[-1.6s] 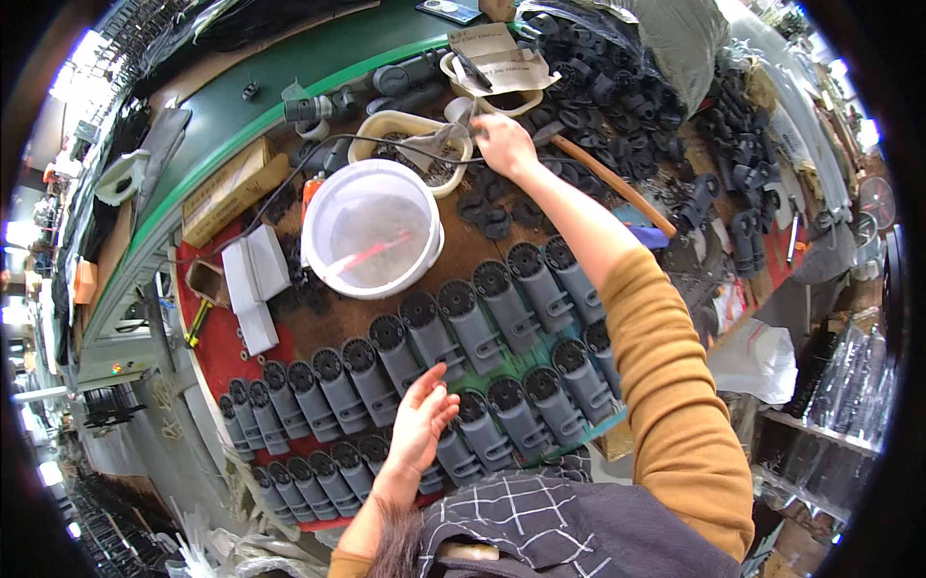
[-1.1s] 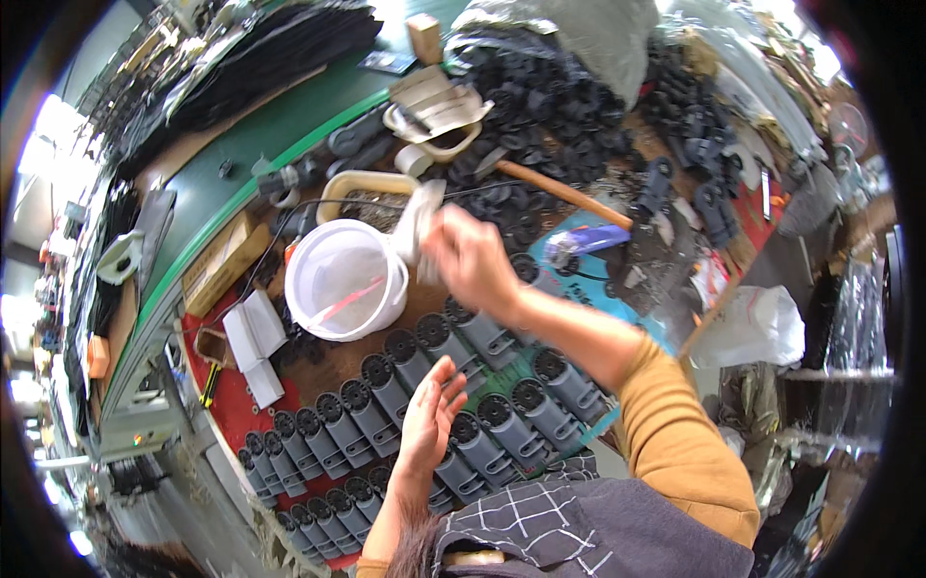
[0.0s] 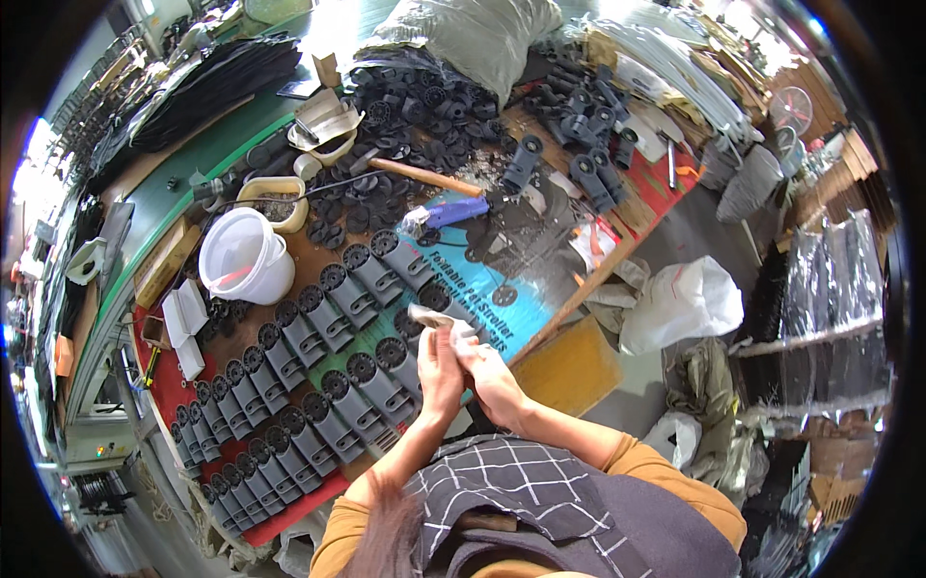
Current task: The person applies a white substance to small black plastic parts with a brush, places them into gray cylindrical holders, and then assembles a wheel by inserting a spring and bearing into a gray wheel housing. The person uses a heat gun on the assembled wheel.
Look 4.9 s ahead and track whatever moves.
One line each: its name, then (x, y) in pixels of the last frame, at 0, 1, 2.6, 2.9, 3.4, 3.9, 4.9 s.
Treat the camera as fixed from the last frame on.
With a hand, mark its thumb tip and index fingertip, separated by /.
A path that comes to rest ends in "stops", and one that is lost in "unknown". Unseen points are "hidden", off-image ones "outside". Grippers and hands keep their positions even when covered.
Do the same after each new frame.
gray-white rag: (446, 329) (515, 303) hidden (478, 145) stops
beige woven sack: (619, 292) (619, 292) (619, 292) (619, 292) (619, 292) (631, 273) (609, 277)
left hand: (442, 327)/(451, 326) (505, 338)/(499, 303) (346, 164)/(326, 170) (555, 177)/(551, 175) (591, 297)/(573, 280) (615, 255)/(612, 248) (621, 265)/(618, 266)
right hand: (457, 347)/(442, 348) (511, 325)/(489, 327) (626, 251)/(621, 256) (655, 274)/(646, 281) (601, 301)/(601, 309) (622, 276)/(623, 276) (613, 281)/(613, 285)

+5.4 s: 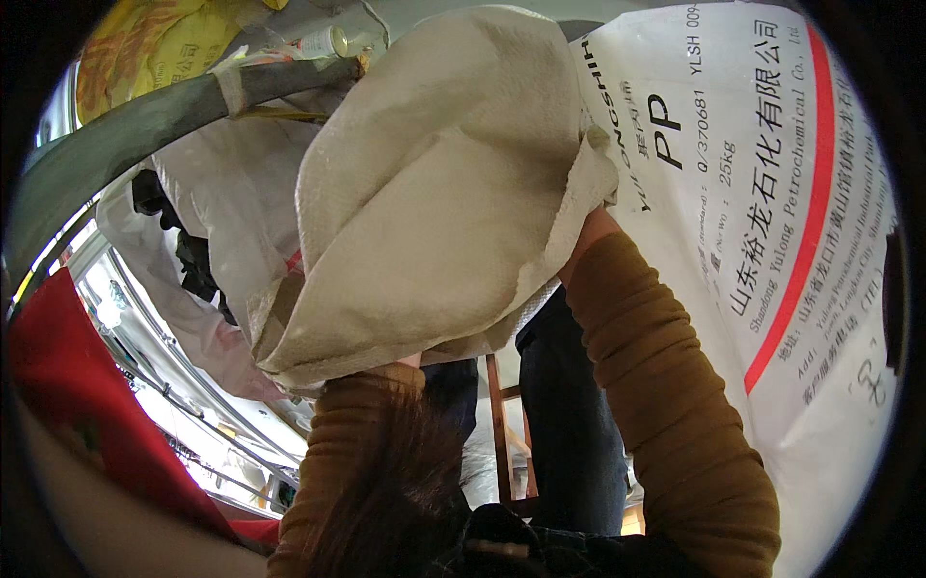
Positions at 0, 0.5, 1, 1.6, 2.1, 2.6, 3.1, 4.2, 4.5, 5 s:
beige woven sack: (441, 202) (435, 211) (437, 234) (434, 290) (364, 385) (364, 385) hidden hidden hidden hidden
bunch of metal springs: hidden hidden hidden hidden (483, 383) outside hidden outside outside (224, 575)
left hand: (407, 127)/(404, 123) (409, 142)/(402, 138) (418, 162)/(406, 155) (450, 210)/(430, 190) (455, 334)/(428, 307) outside unknown
right hand: (491, 121)/(502, 109) (514, 131)/(525, 116) (536, 148)/(547, 132) (543, 247)/(534, 230) (513, 368)/(501, 327) outside unknown

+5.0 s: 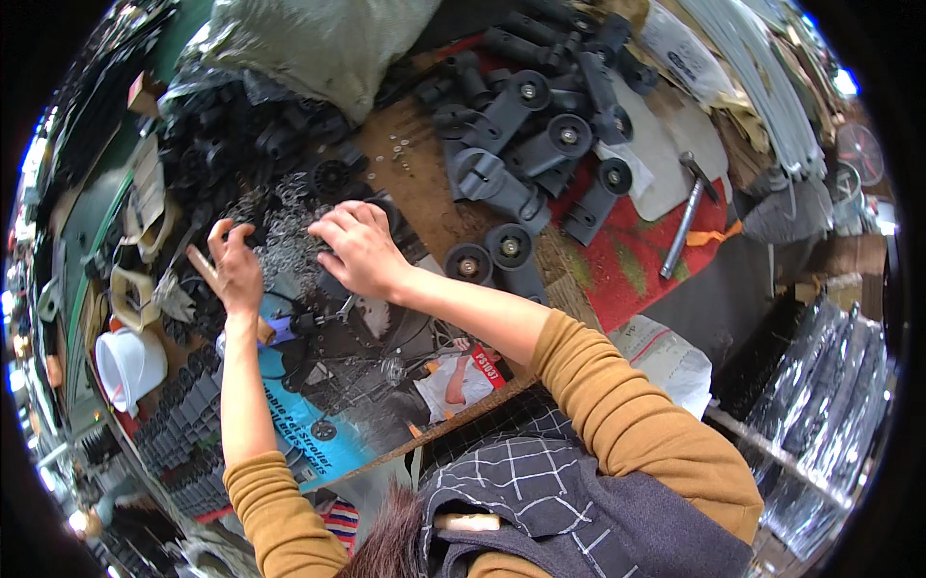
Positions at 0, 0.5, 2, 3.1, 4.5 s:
large gray-green sack: (318, 43) (318, 43) (318, 43) outside (377, 78)
left hand: (237, 248)/(247, 229) (234, 245)/(242, 217) (407, 169)/(377, 152) (268, 80)/(254, 73) (236, 285)/(197, 266)
right hand: (324, 257)/(318, 231) (472, 329)/(479, 280) (480, 192)/(488, 127) (546, 22)/(528, 17) (386, 222)/(355, 179)

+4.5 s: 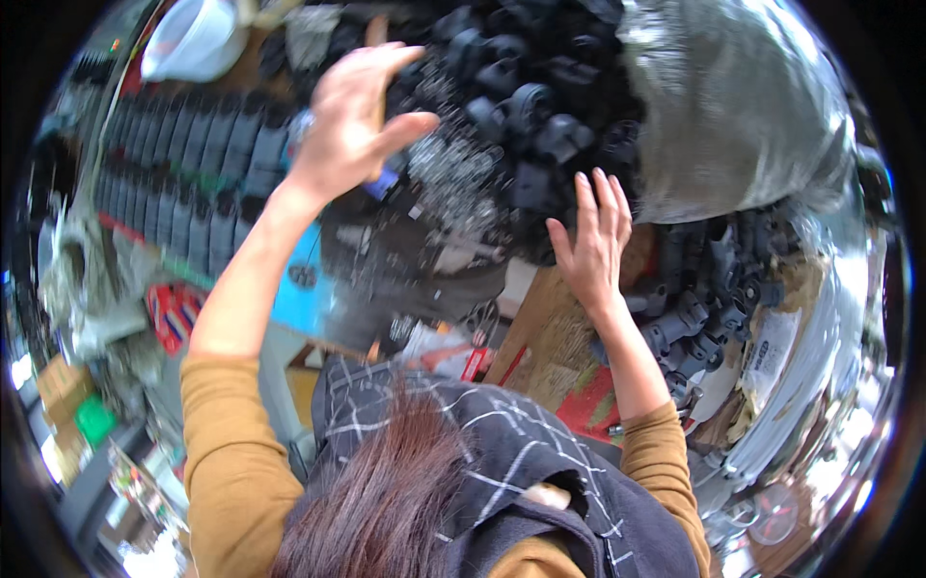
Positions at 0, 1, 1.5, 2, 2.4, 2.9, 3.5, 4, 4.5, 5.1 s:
gray housing with black toothed disc: hidden (252, 236) (252, 236) (252, 236) (260, 224) (350, 297) (387, 305) stops
left hand: (427, 125)/(407, 58) (338, 397)/(335, 376) (297, 363)/(294, 351) (194, 283)/(189, 279) (269, 223)/(253, 184) (355, 311)/(350, 262) (391, 234)/(396, 209) (395, 210)/(399, 194) (399, 229)/(394, 208) (407, 239)/(400, 220)
right hand: (553, 222)/(581, 178) (425, 344)/(420, 312) (406, 333)/(397, 302) (405, 316)/(399, 286) (404, 306)/(406, 287) (505, 259)/(510, 244) (454, 231)/(464, 229) (396, 65)/(415, 64) outside outside

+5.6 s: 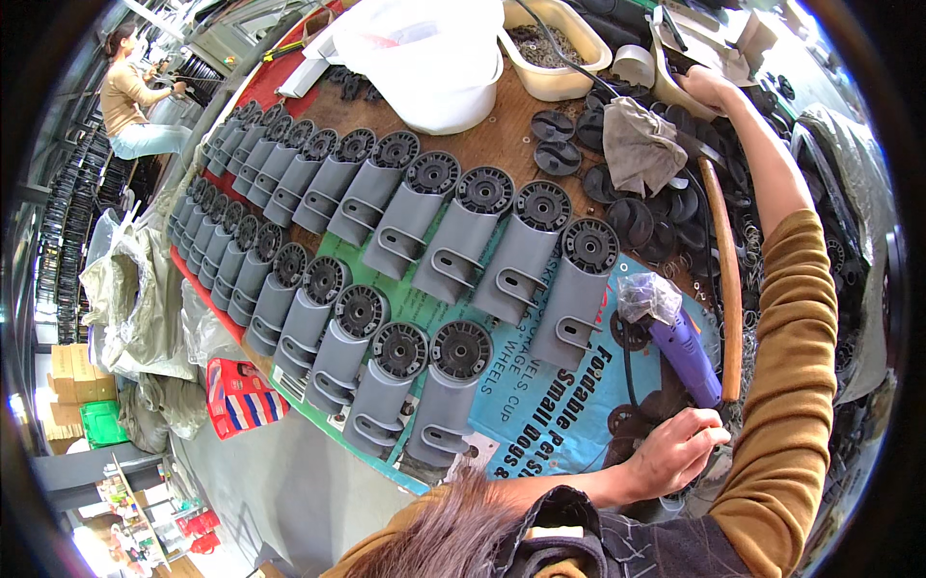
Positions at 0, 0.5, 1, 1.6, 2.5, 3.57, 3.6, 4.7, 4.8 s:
round black plastic cap: hidden hidden hidden hidden (825, 332) (709, 443) (709, 443) (736, 438) (788, 394)
left hand: (706, 448)/(722, 433) (711, 444)/(726, 427) (709, 446)/(721, 429) (705, 451)/(717, 435) (692, 420)/(708, 424) (654, 502)/(679, 445) (654, 503)/(679, 446) (657, 514)/(679, 449) (668, 513)/(678, 434)
right hand: (673, 79)/(689, 86) (677, 80)/(683, 90) (681, 71)/(696, 78) (670, 56)/(686, 64) (835, 298)/(819, 340) (720, 414)/(726, 405) (721, 414)/(726, 404) (733, 459)/(743, 447) (782, 433)/(813, 419)

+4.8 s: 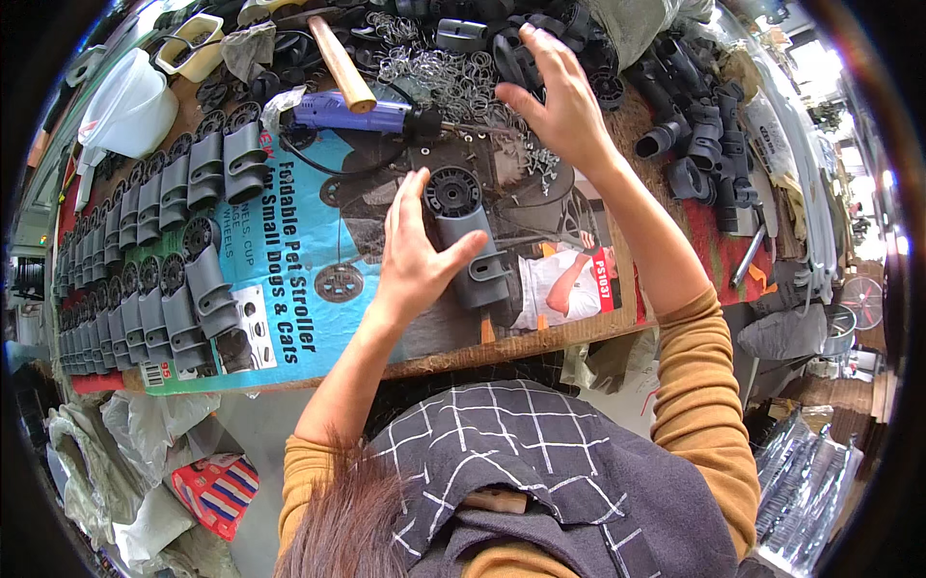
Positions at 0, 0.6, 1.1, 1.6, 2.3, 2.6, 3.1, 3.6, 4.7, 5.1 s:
gray housing with black toothed disc: (467, 238) (400, 270) (473, 283) (473, 283) (473, 283) (473, 283) (468, 281) (481, 286) (478, 285) (481, 296)
round black plastic cap: (508, 64) (533, 128) (508, 113) hidden hidden hidden (532, 131) stops
single metal coil spring: hidden hidden hidden (508, 96) (498, 110) (504, 149) (513, 218) (476, 234) (474, 233) hidden
black plastic joint piece: hidden hidden hidden hidden hidden hidden hidden hidden (544, 236) (479, 226)
left hand: (484, 237)/(418, 171) (408, 247)/(370, 184) (460, 249)/(413, 195) (459, 193)/(430, 156) (363, 173)/(383, 174) (466, 196)/(468, 191) (490, 279)/(452, 204) (496, 273)/(446, 214) (477, 273)/(433, 202) (481, 288)/(444, 220)
right hand: (510, 76)/(524, 38) (473, 244)/(463, 216) (494, 105)/(505, 99) (506, 93)/(505, 92) (504, 105)/(505, 91) (483, 203)/(479, 183) (522, 227)/(520, 211) (484, 247)/(482, 215) (543, 256)/(553, 226) (492, 244)/(481, 203)

